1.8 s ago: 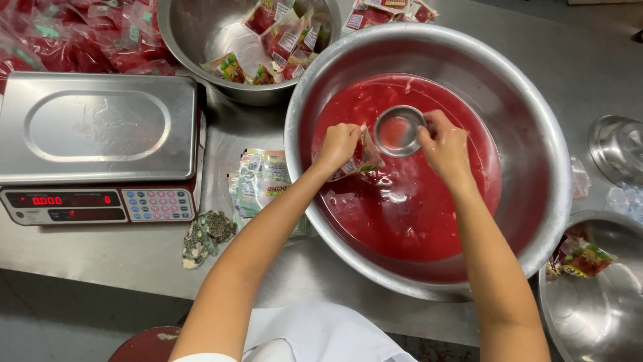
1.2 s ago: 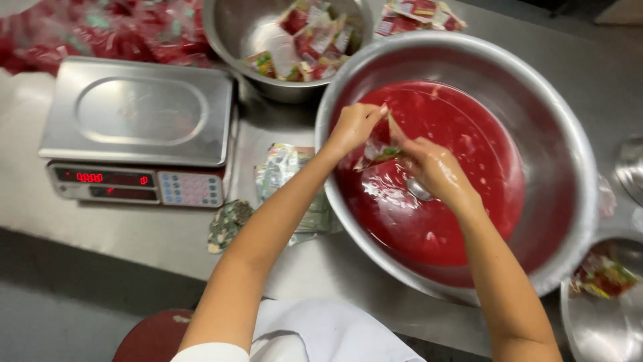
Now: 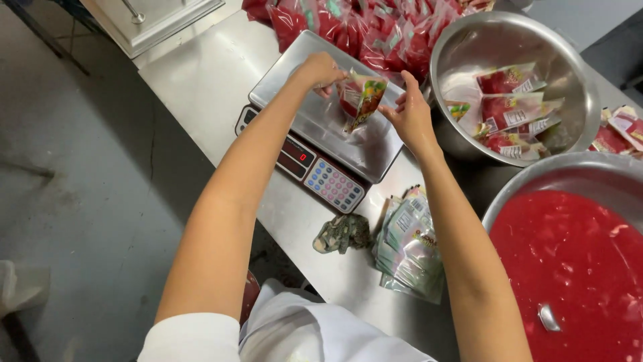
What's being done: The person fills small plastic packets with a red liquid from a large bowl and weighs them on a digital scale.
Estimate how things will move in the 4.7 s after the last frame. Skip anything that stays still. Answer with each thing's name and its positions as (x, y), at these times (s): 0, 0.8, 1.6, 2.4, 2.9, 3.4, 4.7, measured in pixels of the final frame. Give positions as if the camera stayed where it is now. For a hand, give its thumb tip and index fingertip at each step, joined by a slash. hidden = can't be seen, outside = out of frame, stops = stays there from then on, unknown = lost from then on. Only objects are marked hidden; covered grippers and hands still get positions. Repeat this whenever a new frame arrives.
printed plastic packet: (360, 99) (357, 103) (470, 69) (475, 77) stops
printed plastic packet: hidden hidden hidden (437, 238) (423, 233) (427, 215) (576, 240)
left hand: (347, 76)/(337, 84) (357, 75)/(347, 86) (205, 154)/(210, 152) (417, 216)/(430, 202) (405, 254)/(414, 248) (434, 237)/(431, 233) (553, 231)/(587, 225)
right hand: (379, 107)/(404, 71) (361, 99)/(371, 99) (480, 72)/(477, 66) (618, 246)/(628, 227) (493, 314)/(494, 302) (435, 250)/(436, 237) (524, 318)/(527, 304)

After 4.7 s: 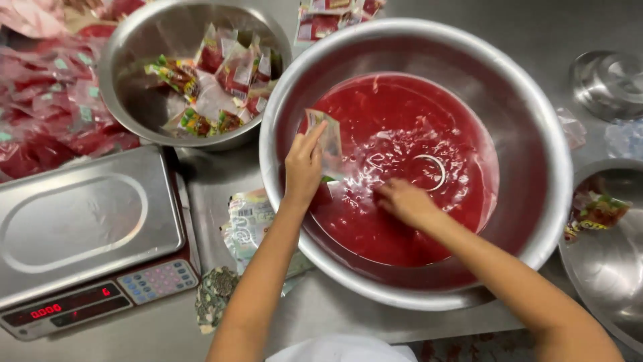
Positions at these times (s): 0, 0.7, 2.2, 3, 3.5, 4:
printed plastic packet: (323, 146) (308, 134) (344, 174) (327, 158) (328, 154) (331, 153)
left hand: (317, 147)/(325, 124) (314, 139)/(321, 121) (337, 155)/(345, 144) (320, 134)/(322, 126) (315, 136)/(317, 130) (314, 135)/(318, 128)
right hand: (383, 203)/(379, 190) (371, 147)/(374, 142) (338, 172)/(340, 150) (345, 140)/(333, 143) (350, 113)/(346, 102) (350, 109)/(348, 102)

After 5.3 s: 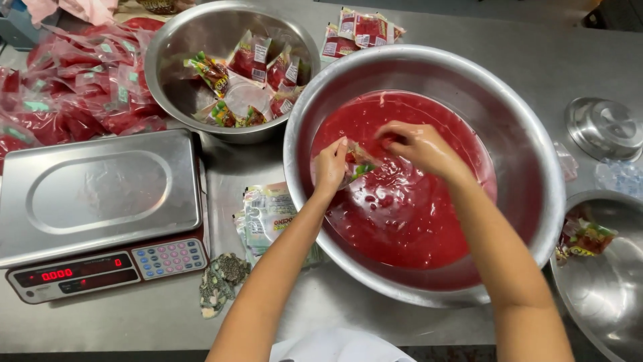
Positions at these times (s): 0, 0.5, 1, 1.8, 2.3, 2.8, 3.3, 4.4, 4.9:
small round metal cup: hidden hidden hidden hidden (401, 164) (422, 148) (375, 181) (405, 160) (410, 138)
printed plastic packet: (357, 164) (365, 160) (249, 123) (94, 203) (102, 201) (105, 198) (338, 146) (367, 172) (368, 180)
left hand: (348, 141)/(348, 139) (360, 137)/(362, 126) (223, 103)/(235, 99) (134, 182)/(98, 162) (129, 191)/(108, 170) (122, 174)/(121, 175) (341, 112)/(343, 108) (366, 143)/(369, 150) (372, 150)/(374, 164)
right hand: (386, 151)/(376, 135) (366, 164)/(360, 141) (406, 141)/(397, 137) (391, 170)/(396, 156) (406, 161)/(409, 155) (432, 146)/(432, 140) (388, 183)/(391, 178) (421, 158)/(422, 154) (430, 139)/(432, 129)

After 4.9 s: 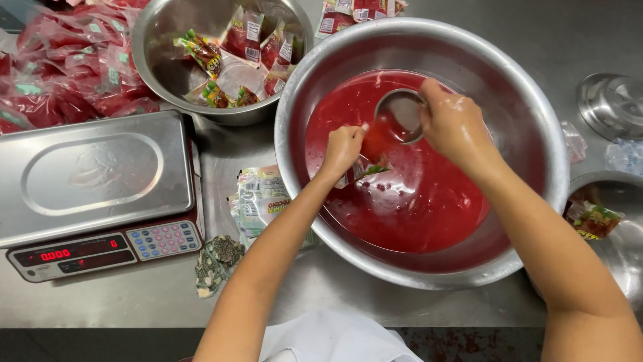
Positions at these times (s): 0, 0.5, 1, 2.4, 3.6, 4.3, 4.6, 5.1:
small round metal cup: (402, 116) hidden hidden hidden hidden hidden hidden (405, 153)
printed plastic packet: (362, 161) (369, 160) (373, 138) (95, 163) (91, 166) (227, 105) (345, 124) (358, 145)
left hand: (365, 129)/(367, 144) (372, 130)/(373, 145) (366, 103)/(373, 103) (48, 160)/(62, 166) (55, 160)/(55, 143) (210, 67)/(224, 60) (344, 86)/(352, 84) (355, 120)/(359, 113)
right hand: (422, 117)/(425, 105) (404, 176)/(401, 153) (404, 144)/(400, 140) (105, 160)/(102, 118) (94, 167)/(67, 138) (233, 127)/(221, 121) (407, 132)/(401, 126) (402, 171)/(394, 156)

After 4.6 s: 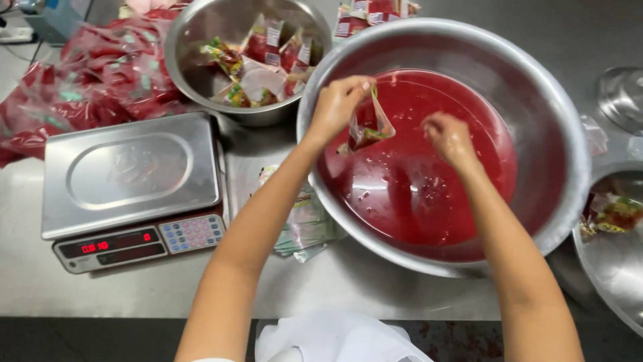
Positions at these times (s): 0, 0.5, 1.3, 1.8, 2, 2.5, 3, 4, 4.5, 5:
small round metal cup: hidden (422, 151) (409, 149) (409, 114) (405, 114) hidden hidden hidden hidden hidden
printed plastic packet: (368, 121) (379, 141) (371, 150) (374, 151) (372, 151) (385, 147) (388, 123) (131, 167) (134, 166) (129, 168)
left hand: (367, 84)/(374, 82) (376, 117)/(380, 111) (368, 121)/(369, 121) (368, 122)/(369, 126) (368, 123)/(369, 128) (390, 118)/(392, 116) (378, 93)/(382, 92) (91, 163)/(109, 162) (95, 160)/(100, 167) (94, 159)/(98, 170)
right hand: (426, 128)/(421, 123) (420, 169)/(411, 155) (423, 145)/(422, 139) (428, 110)/(426, 98) (424, 112)/(422, 101) (410, 165)/(405, 150) (412, 132)/(410, 130) (141, 156)/(115, 150) (145, 165)/(124, 127) (132, 168)/(114, 128)

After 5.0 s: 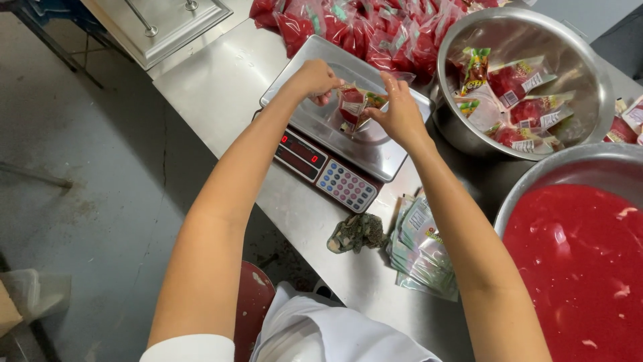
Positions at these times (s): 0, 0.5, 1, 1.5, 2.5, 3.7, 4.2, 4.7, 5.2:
printed plastic packet: (357, 108) (394, 90) (530, 83) (522, 102) (522, 102) (522, 102) hidden hidden hidden
printed plastic packet: hidden hidden (437, 239) (437, 239) (428, 240) (512, 209) (573, 221) (597, 245) (601, 248)
left hand: (344, 83)/(336, 92) (313, 76)/(317, 77) (246, 132)/(253, 131) (263, 123)/(269, 120) (426, 253)/(430, 248) (531, 250)/(519, 219) (576, 272)/(612, 239) (604, 274)/outside (612, 251)/outside
right hand: (364, 112)/(380, 73) (411, 75)/(411, 76) (547, 79)/(536, 83) (626, 68)/(628, 49) (523, 326)/(525, 317) (518, 228)/(532, 220) (570, 242)/(585, 236) (610, 270)/(605, 268) (608, 288)/(605, 272)

